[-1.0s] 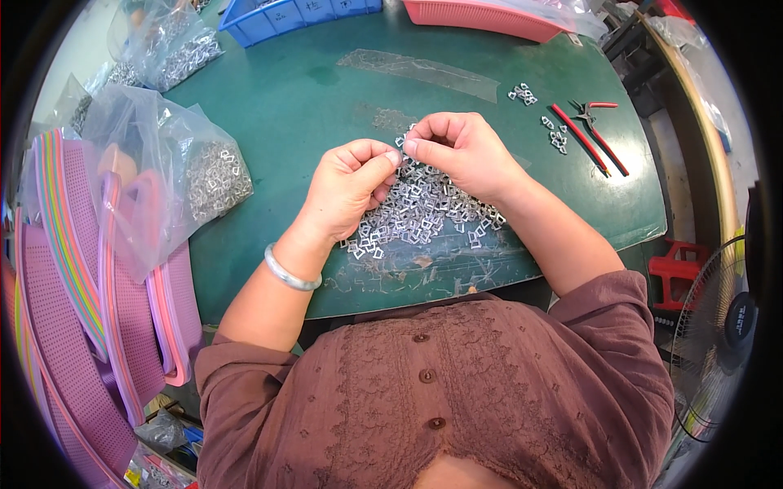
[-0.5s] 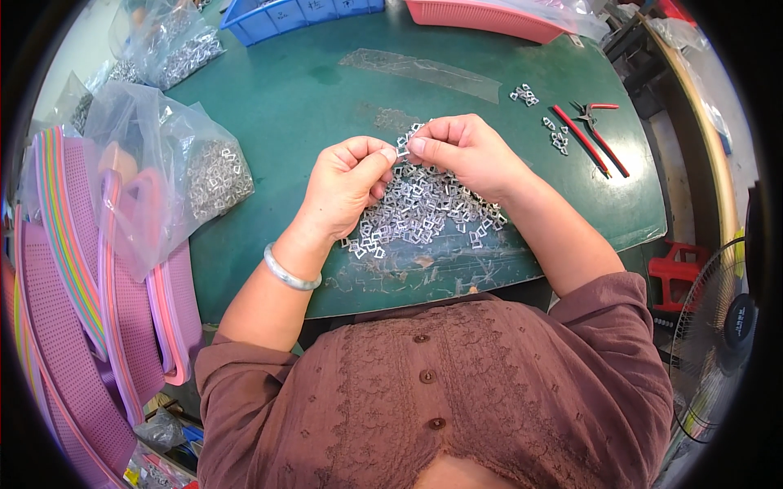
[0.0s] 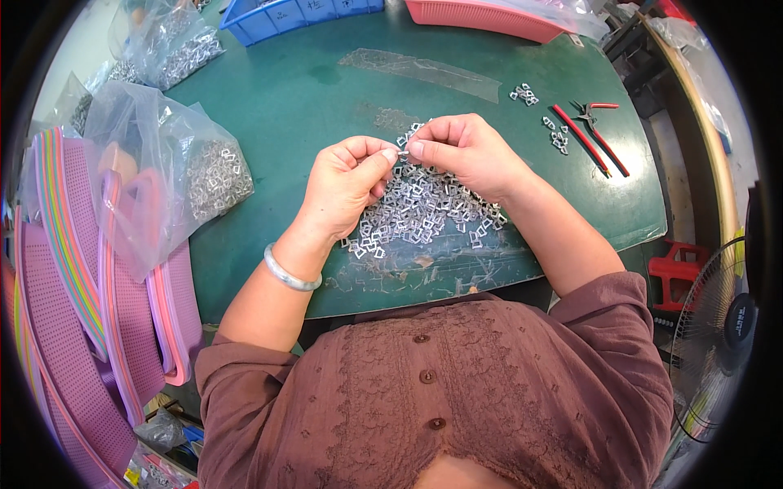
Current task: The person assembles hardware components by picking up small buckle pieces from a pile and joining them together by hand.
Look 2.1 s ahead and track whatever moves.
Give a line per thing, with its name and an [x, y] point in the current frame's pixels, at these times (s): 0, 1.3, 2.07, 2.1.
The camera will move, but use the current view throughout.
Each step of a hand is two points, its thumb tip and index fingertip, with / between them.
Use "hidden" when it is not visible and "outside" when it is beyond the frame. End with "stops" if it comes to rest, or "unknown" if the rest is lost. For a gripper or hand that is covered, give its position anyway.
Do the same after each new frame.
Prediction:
small silver metal buckle: [403, 153] [366, 170] hidden hidden
small silver metal buckle piece: hidden [411, 131] [404, 146] [404, 146]
left hand: [393, 150]/[397, 152] [371, 142]/[377, 145] [397, 151]/[404, 159] [397, 152]/[404, 159]
right hand: [412, 148]/[409, 154] [424, 135]/[419, 127] [415, 138]/[407, 143] [414, 140]/[408, 145]

